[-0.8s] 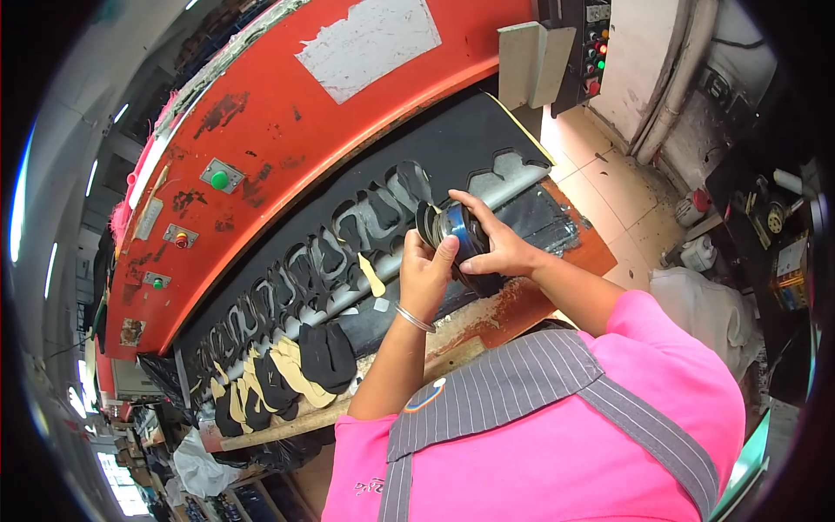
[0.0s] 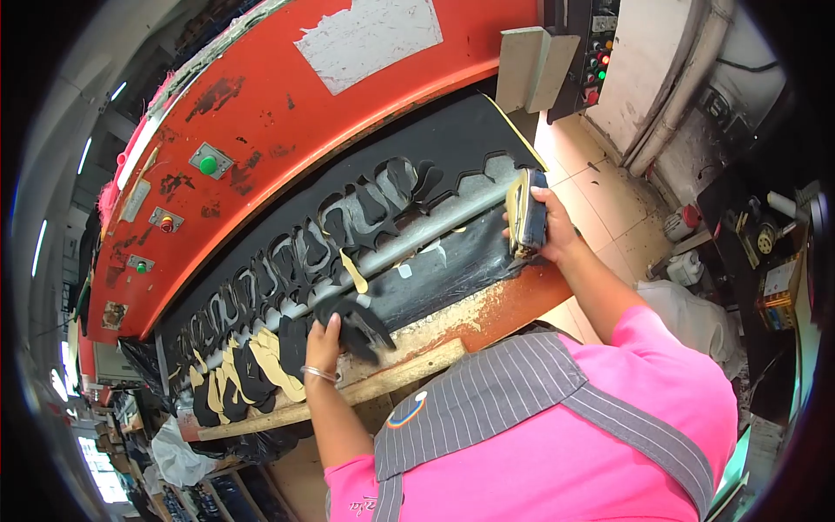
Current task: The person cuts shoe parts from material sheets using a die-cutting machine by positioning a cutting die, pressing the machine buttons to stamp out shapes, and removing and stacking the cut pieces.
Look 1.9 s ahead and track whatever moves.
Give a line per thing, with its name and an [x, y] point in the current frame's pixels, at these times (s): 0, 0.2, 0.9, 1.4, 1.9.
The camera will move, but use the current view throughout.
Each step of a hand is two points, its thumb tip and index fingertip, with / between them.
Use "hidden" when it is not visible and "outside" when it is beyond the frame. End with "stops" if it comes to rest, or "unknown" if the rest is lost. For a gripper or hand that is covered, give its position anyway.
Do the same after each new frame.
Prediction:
metal cutting die with blue band: [527, 214] [503, 177] [432, 150] stops
left hand: [338, 316]/[336, 317] [331, 291]/[307, 275] [433, 205]/[421, 187] stops
right hand: [537, 188]/[513, 193] [490, 170]/[508, 123] [447, 145]/[414, 151] [411, 163]/[436, 125] [451, 192]/[429, 135]

